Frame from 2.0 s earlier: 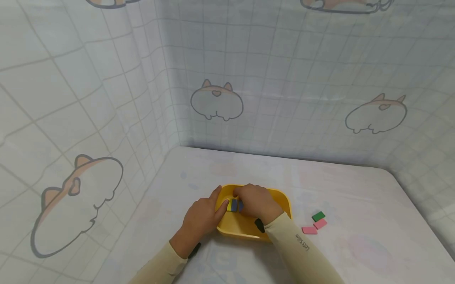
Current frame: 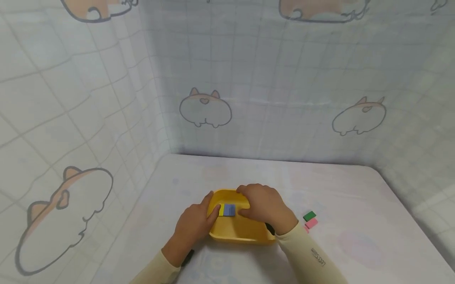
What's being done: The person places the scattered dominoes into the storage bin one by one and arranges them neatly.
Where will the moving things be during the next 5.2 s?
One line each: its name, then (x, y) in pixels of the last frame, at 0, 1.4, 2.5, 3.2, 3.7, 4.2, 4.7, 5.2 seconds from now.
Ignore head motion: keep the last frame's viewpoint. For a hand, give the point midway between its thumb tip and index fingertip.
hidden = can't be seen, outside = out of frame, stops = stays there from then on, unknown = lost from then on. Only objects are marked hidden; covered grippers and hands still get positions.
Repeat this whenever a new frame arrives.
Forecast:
right hand: (232, 204) (287, 200) (302, 206) (304, 211) (304, 215) (304, 217) stops

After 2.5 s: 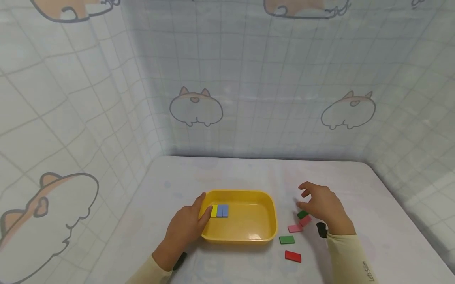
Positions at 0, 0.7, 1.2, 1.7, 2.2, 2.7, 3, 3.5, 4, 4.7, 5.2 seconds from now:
right hand: (294, 201) (296, 205) (296, 209) stops

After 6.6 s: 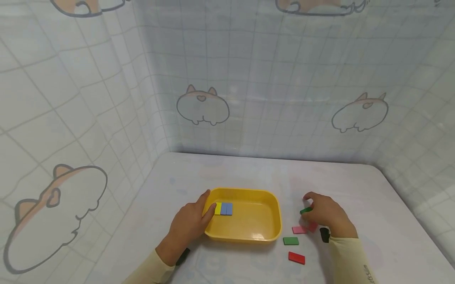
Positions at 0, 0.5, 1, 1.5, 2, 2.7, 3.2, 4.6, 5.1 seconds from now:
green domino: (306, 211) (298, 205) (281, 194) (264, 187) (240, 179) (233, 183) (230, 193) (237, 210) (237, 212)
right hand: (298, 213) (291, 206) (274, 194) (257, 186) (233, 176) (226, 183) (223, 194) (229, 211) (229, 211)

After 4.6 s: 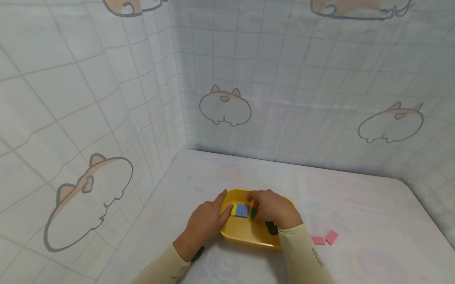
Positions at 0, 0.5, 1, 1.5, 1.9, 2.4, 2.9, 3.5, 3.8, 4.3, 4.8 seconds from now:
right hand: (246, 213) (246, 213) (246, 214) (245, 213) (244, 214) (244, 212) (247, 210) (250, 208) (251, 206) (261, 200) (292, 197)

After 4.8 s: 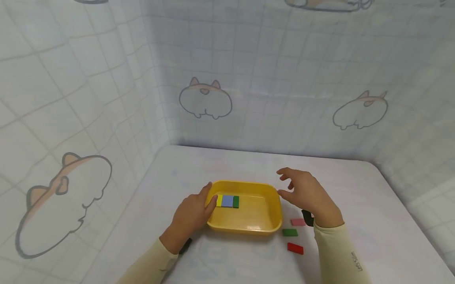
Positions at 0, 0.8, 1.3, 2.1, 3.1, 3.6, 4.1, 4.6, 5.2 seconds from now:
pink domino: (310, 219) (310, 219) (310, 219) (313, 218) (313, 217) (314, 216) (313, 217) (314, 215) (305, 202)
right hand: (272, 185) (296, 202) (300, 213) (305, 215) (305, 216) (304, 216) (304, 217) (304, 217) (294, 204)

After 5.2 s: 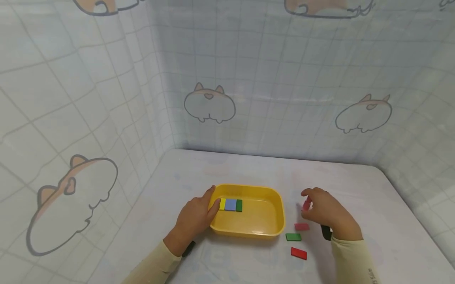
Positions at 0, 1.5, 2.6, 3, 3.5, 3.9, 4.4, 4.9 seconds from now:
pink domino: (307, 204) (244, 172) (240, 187) (240, 193) (246, 204) stops
right hand: (297, 207) (237, 172) (232, 189) (233, 194) (237, 204) stops

